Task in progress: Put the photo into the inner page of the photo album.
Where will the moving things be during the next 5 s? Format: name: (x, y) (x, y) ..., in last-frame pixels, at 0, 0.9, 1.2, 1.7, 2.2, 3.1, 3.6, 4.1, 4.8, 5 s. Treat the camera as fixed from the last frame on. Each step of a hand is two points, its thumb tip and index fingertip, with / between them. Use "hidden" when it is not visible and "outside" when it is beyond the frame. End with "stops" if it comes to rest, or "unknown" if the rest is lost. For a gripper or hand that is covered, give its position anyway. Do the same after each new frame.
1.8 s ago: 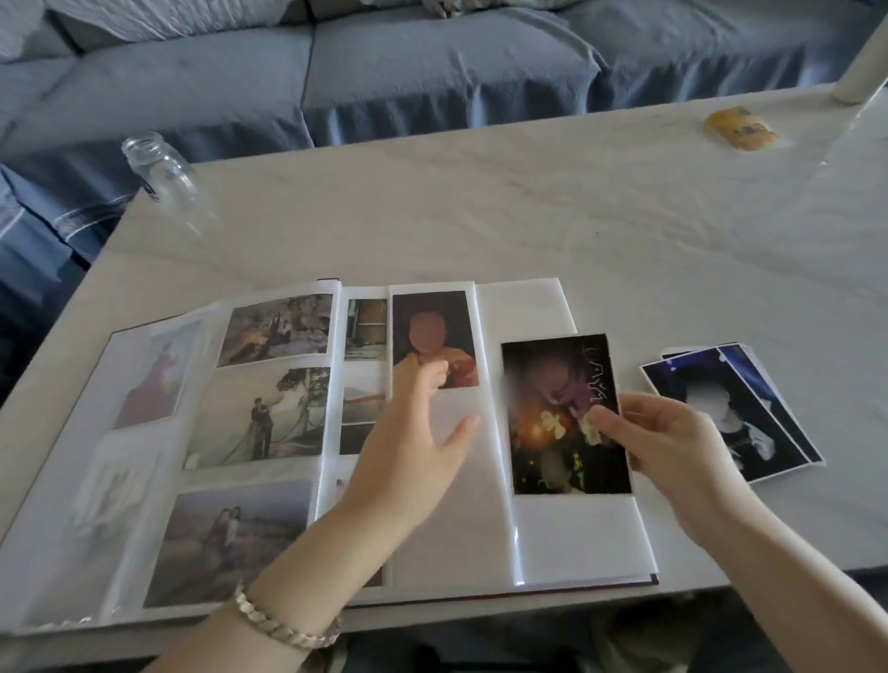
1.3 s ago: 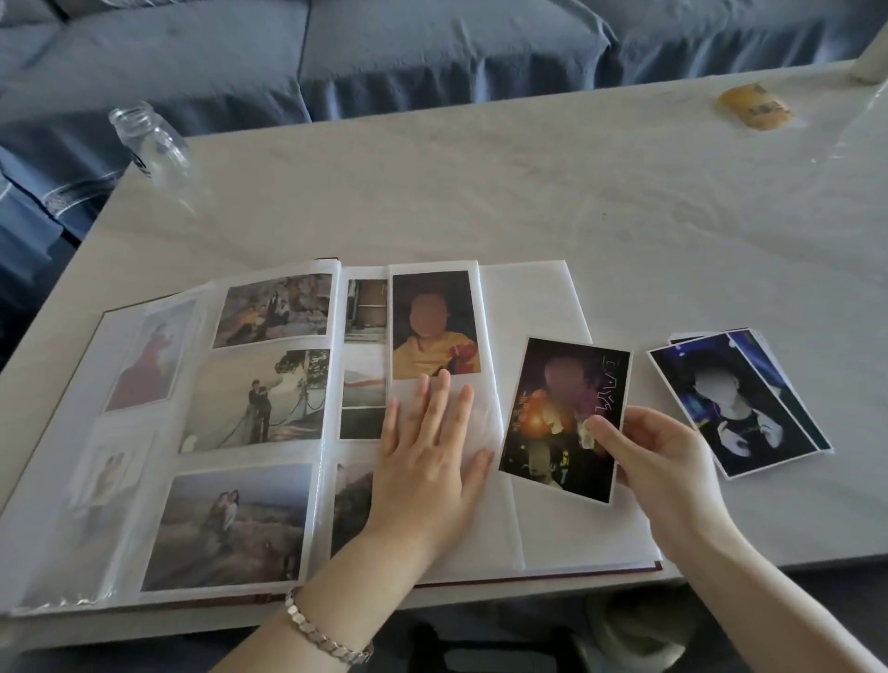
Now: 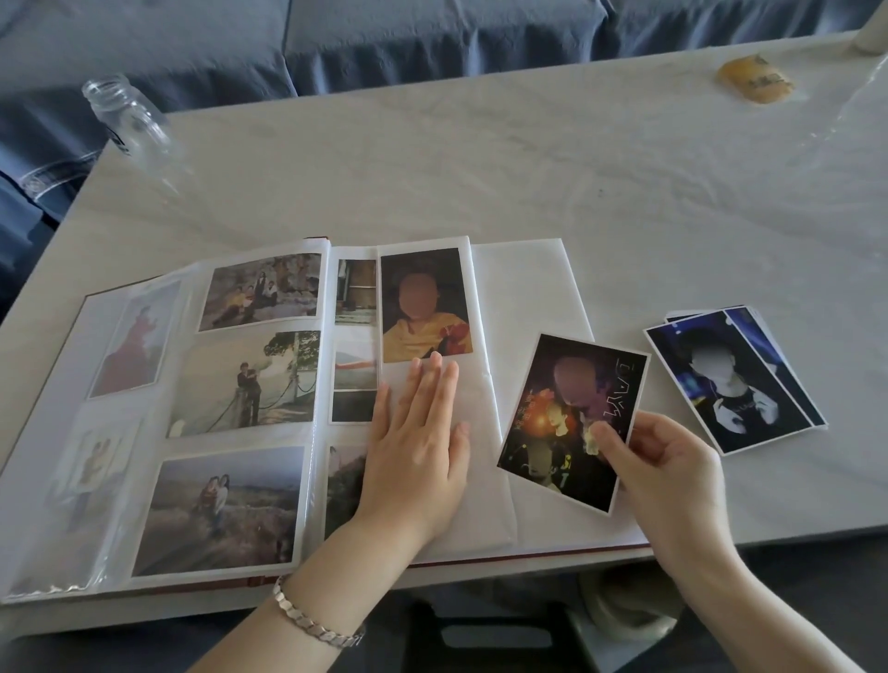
photo of person with flowers: (572, 422) (556, 454) (559, 441) (595, 420) (529, 462) (471, 460) (450, 460) (437, 459) (452, 467) (454, 465)
left hand: (463, 417)/(452, 358) (458, 447)/(502, 424) (469, 421)/(476, 422) (457, 433)/(506, 436) (473, 435)/(491, 427) (388, 377)/(372, 346) (393, 409)/(401, 370) (410, 421)/(388, 363) (408, 386)/(370, 342) (413, 373)/(381, 344)
right hand: (591, 422)/(596, 415) (582, 445)/(581, 438) (589, 433)/(591, 428) (621, 418)/(622, 413) (552, 456)/(552, 440) (504, 454)/(508, 448) (484, 444)/(480, 452) (466, 439)/(473, 443) (480, 453)/(495, 455) (482, 455)/(497, 443)

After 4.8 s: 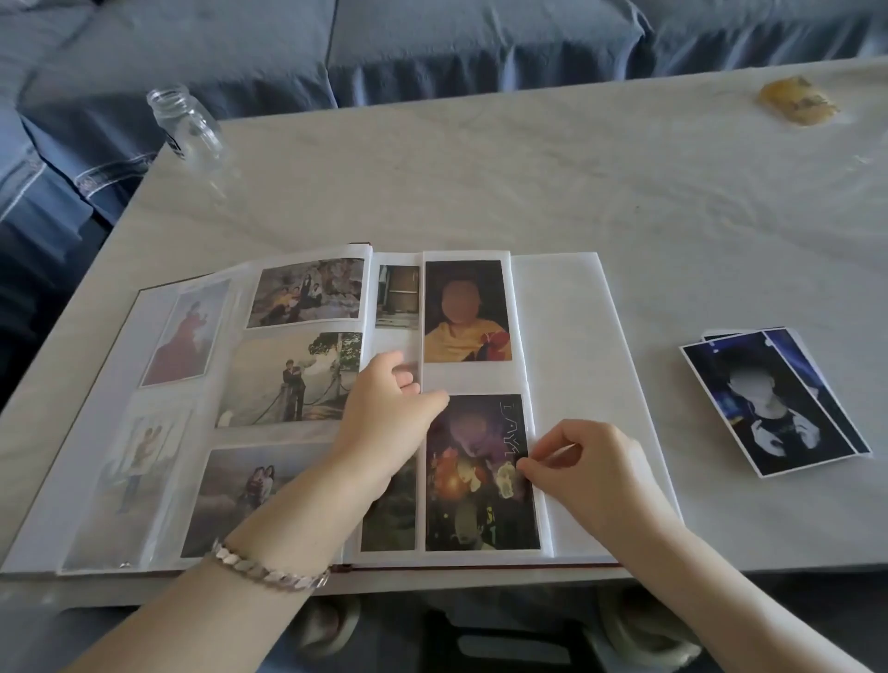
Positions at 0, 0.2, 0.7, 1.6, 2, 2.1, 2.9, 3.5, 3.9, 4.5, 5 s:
photo of person with flowers: (480, 472) (483, 469) (153, 470) stops
photo album with sleeve pages: (358, 416) (352, 415) (364, 407) (376, 409) (362, 405) stops
dark portrait photo with two raised hands: (767, 404) (767, 404) (750, 372) (451, 315) (445, 306) (407, 287) (475, 298) (505, 319) (505, 318) (526, 310) (571, 307)
left hand: (446, 388)/(409, 344) (452, 376)/(420, 347) (484, 375)/(428, 302) (156, 378)/(141, 339) (400, 309)/(405, 298) (446, 312)/(460, 312) (439, 273)/(429, 282) (475, 296)/(460, 302) (473, 294)/(453, 291) (491, 316)/(490, 305) (550, 318)/(538, 316)
right hand: (514, 458)/(530, 460) (517, 460)/(533, 449) (713, 398)/(727, 393) (496, 333)/(479, 317) (463, 334)/(443, 300) (453, 338)/(432, 301) (560, 363)/(555, 313) (559, 361)/(567, 325) (563, 362)/(565, 325) (576, 355)/(592, 315) (574, 359)/(596, 312)

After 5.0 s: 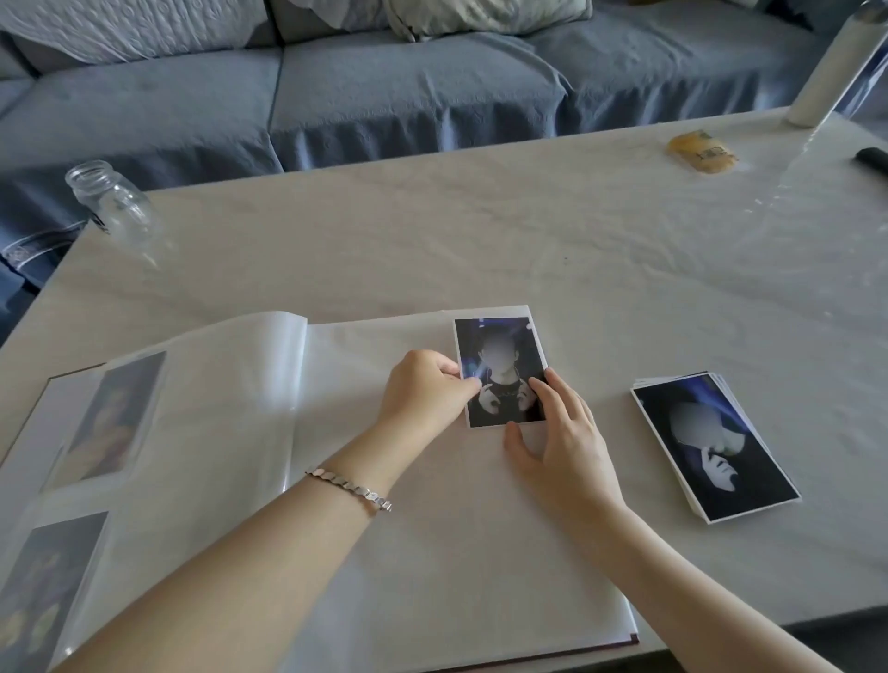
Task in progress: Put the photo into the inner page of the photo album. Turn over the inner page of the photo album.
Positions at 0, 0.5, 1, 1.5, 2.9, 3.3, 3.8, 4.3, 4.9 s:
photo album with sleeve pages: (294, 486) (294, 486) (294, 486) (294, 486) (294, 486) (294, 486) (294, 486) (294, 486) (325, 485)
dark portrait photo with finger to lips: (715, 445) (715, 445) (693, 419) (574, 431) (447, 585) (495, 571) (546, 567) (547, 568) (473, 543)
left hand: (481, 384)/(469, 383) (469, 387)/(450, 347) (461, 429)/(478, 405) (558, 421)/(561, 430) (414, 525)/(406, 498) (470, 502)/(460, 454) (489, 506)/(485, 482) (498, 506)/(482, 468) (138, 469)/(52, 462)
right hand: (509, 424)/(528, 373) (530, 418)/(535, 382) (665, 437)/(666, 411) (586, 430)/(572, 408) (535, 498)/(548, 434) (541, 494)/(547, 434) (549, 492)/(544, 441) (545, 505)/(542, 455) (256, 529)/(251, 449)

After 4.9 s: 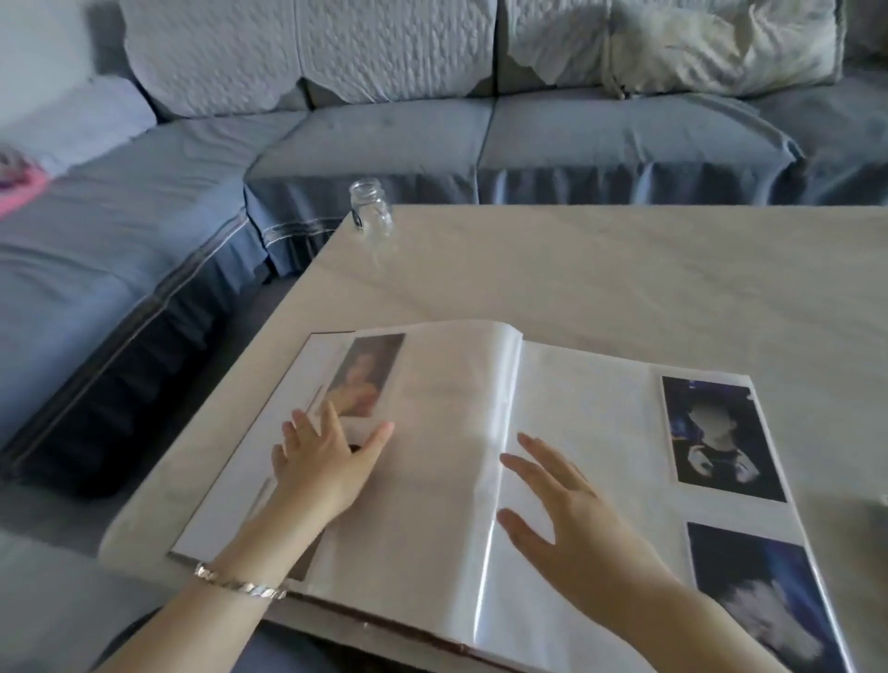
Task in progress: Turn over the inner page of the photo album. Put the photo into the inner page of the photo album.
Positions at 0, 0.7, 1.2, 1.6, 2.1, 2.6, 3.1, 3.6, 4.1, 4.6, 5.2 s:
photo album with sleeve pages: (493, 486) (482, 478) (479, 488) (478, 491) (484, 498) (483, 498) (493, 493) (493, 491) (488, 486) (480, 466) (480, 466)
photo of stone bridge: outside outside outside outside outside outside outside outside (555, 407) (460, 389) (316, 350)
left hand: (388, 419)/(324, 395) (514, 426)/(476, 384) (578, 474)/(527, 428) (572, 459)/(569, 470) (648, 462)/(631, 448) (584, 462)/(601, 462) (622, 476)/(629, 468) (583, 458)/(583, 446) (282, 416)/(286, 390) (387, 373)/(416, 399) (284, 365)/(275, 350)
right hand: (494, 499)/(491, 432) (537, 472)/(577, 410) (594, 477)/(624, 441) (613, 494)/(643, 448) (610, 505)/(641, 439) (708, 519)/(680, 494) outside outside (575, 428)/(552, 407) (474, 408)/(439, 392) (412, 470)/(447, 391)

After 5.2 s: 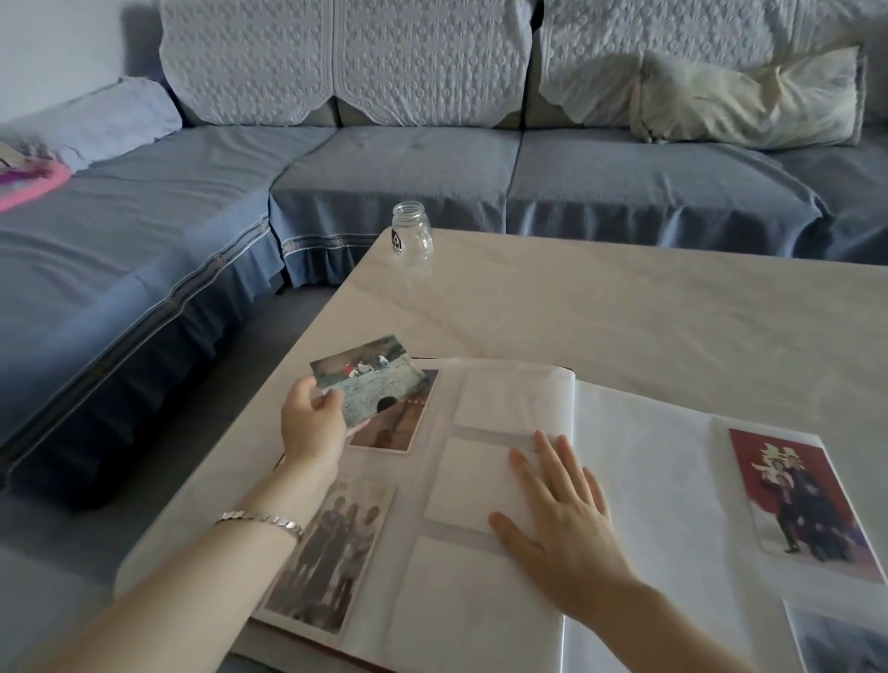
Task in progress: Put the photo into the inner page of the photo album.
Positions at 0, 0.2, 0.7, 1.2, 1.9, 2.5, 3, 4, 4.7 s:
photo of stone bridge: (368, 379) (402, 406) (455, 397) (485, 399) (501, 387) (511, 388) (515, 389) (516, 403) (516, 403)
left hand: (334, 392)/(324, 375) (358, 405)/(351, 389) (416, 391)/(416, 387) (461, 383)/(447, 384) (463, 373)/(450, 367) (463, 363)/(451, 350) (475, 377)/(464, 371) (453, 379)/(452, 351) (530, 405)/(520, 382)
right hand: (494, 525)/(511, 433) (498, 520)/(508, 435) (488, 513)/(506, 466) (488, 512)/(507, 467) (494, 511)/(517, 439) (510, 519)/(546, 435) (509, 518)/(545, 434) (519, 529)/(555, 432) (630, 537)/(614, 494)

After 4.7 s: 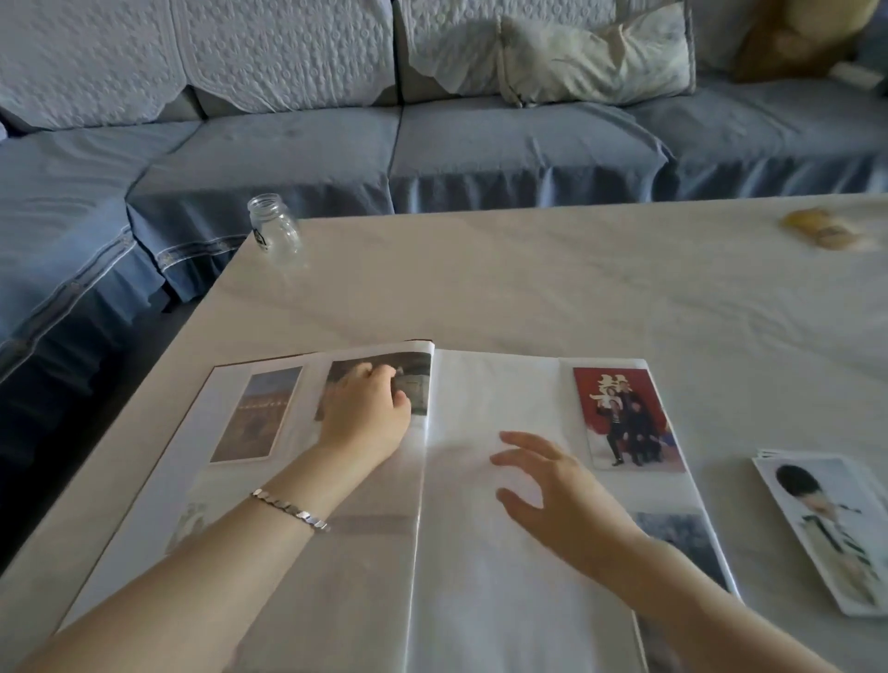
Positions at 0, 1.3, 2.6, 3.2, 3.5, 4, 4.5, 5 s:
white-background portrait photo: (830, 530) (706, 498) (763, 440) (697, 439) stops
group photo on grassy hillside: hidden (861, 524) (530, 392) (265, 446) (218, 457) (203, 453) (251, 483) (318, 472)
left hand: (394, 382)/(387, 361) (671, 456)/(683, 453) (488, 395)/(497, 399) (230, 455)/(214, 433) (185, 467)/(175, 444) (177, 466)/(154, 441) (224, 490)/(229, 468) (310, 463)/(287, 449)
right hand: (483, 486)/(471, 450) (704, 484)/(711, 436) (738, 439)/(767, 399) (372, 520)/(359, 447) (379, 490)/(386, 490) (379, 496)/(386, 476) (376, 499)/(380, 470) (374, 504)/(380, 457)

